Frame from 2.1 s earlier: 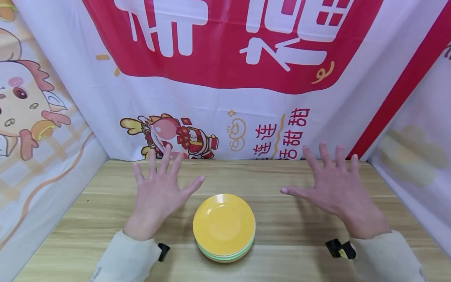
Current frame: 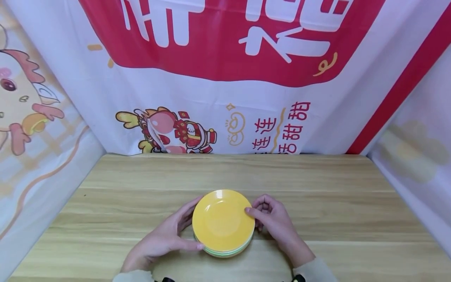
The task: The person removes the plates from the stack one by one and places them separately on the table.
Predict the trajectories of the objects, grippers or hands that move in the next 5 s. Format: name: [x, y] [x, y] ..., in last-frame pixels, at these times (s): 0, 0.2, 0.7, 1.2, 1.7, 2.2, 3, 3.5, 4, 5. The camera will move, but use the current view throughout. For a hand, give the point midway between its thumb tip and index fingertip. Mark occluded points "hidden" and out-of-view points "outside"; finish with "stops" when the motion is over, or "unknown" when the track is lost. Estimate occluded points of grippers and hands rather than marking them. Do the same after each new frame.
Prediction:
yellow plate: [223, 220] [224, 220] [224, 219] [226, 220] [227, 219] [228, 218] [229, 217] [231, 216] [236, 215] [295, 177]
right hand: [245, 207] [245, 207] [245, 206] [246, 205] [247, 204] [247, 204] [248, 204] [250, 203] [256, 201] [312, 180]

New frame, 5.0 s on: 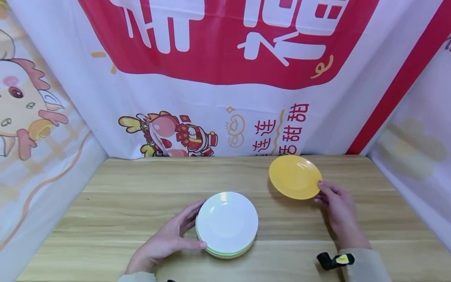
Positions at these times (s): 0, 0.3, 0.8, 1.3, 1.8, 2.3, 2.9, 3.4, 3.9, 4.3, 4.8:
yellow plate: [295, 177] [310, 173] [330, 173] [336, 174] [339, 176] stops
right hand: [313, 180] [327, 180] [343, 185] [352, 189] [359, 190] [360, 191] [347, 179] [286, 174] [252, 195] [247, 207] [246, 210]

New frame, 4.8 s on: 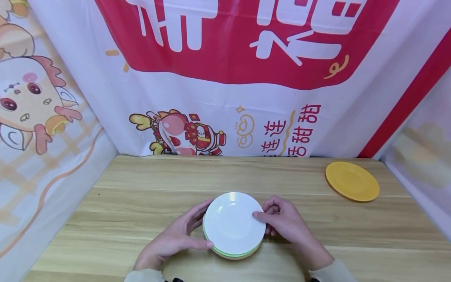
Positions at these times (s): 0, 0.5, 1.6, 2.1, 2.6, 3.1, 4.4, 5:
plain white plate: [235, 222] [235, 223] [237, 223] [238, 223] [240, 221] [244, 211] [264, 188] [275, 182]
right hand: [254, 211] [254, 211] [255, 211] [256, 209] [258, 206] [262, 198] [281, 190] [291, 187]

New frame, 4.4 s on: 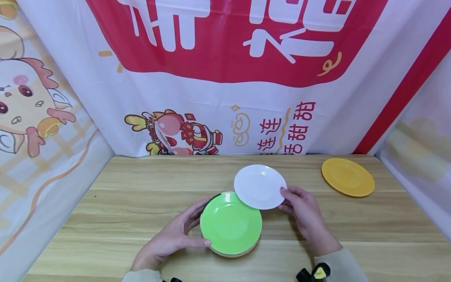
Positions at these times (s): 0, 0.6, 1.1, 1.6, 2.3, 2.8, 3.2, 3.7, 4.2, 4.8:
plain white plate: [261, 186] [271, 180] [282, 177] [289, 176] stops
right hand: [277, 188] [288, 185] [298, 184] [303, 183] [306, 185] [308, 187] [311, 183] [280, 188] [254, 203] [251, 210]

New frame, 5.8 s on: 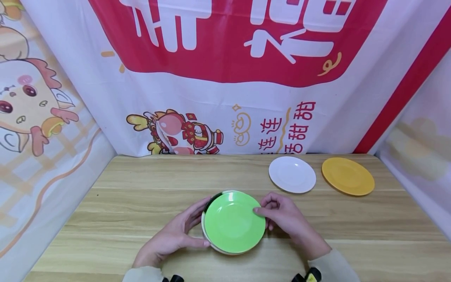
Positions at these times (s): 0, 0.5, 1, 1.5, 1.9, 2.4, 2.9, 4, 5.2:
green plate: [235, 222] [239, 223] [240, 216] [239, 208] [239, 199] [239, 183] [241, 176] stops
right hand: [253, 207] [254, 204] [256, 199] [256, 195] [257, 188] [258, 179] [257, 178] [256, 178] [252, 182]

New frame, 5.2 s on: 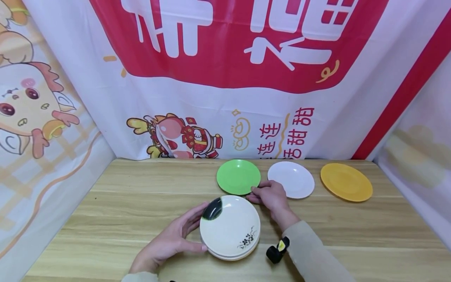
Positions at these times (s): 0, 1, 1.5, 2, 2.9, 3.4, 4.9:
right hand: [251, 186] [251, 190] [249, 203] [249, 216] [247, 217] [248, 217] [255, 212]

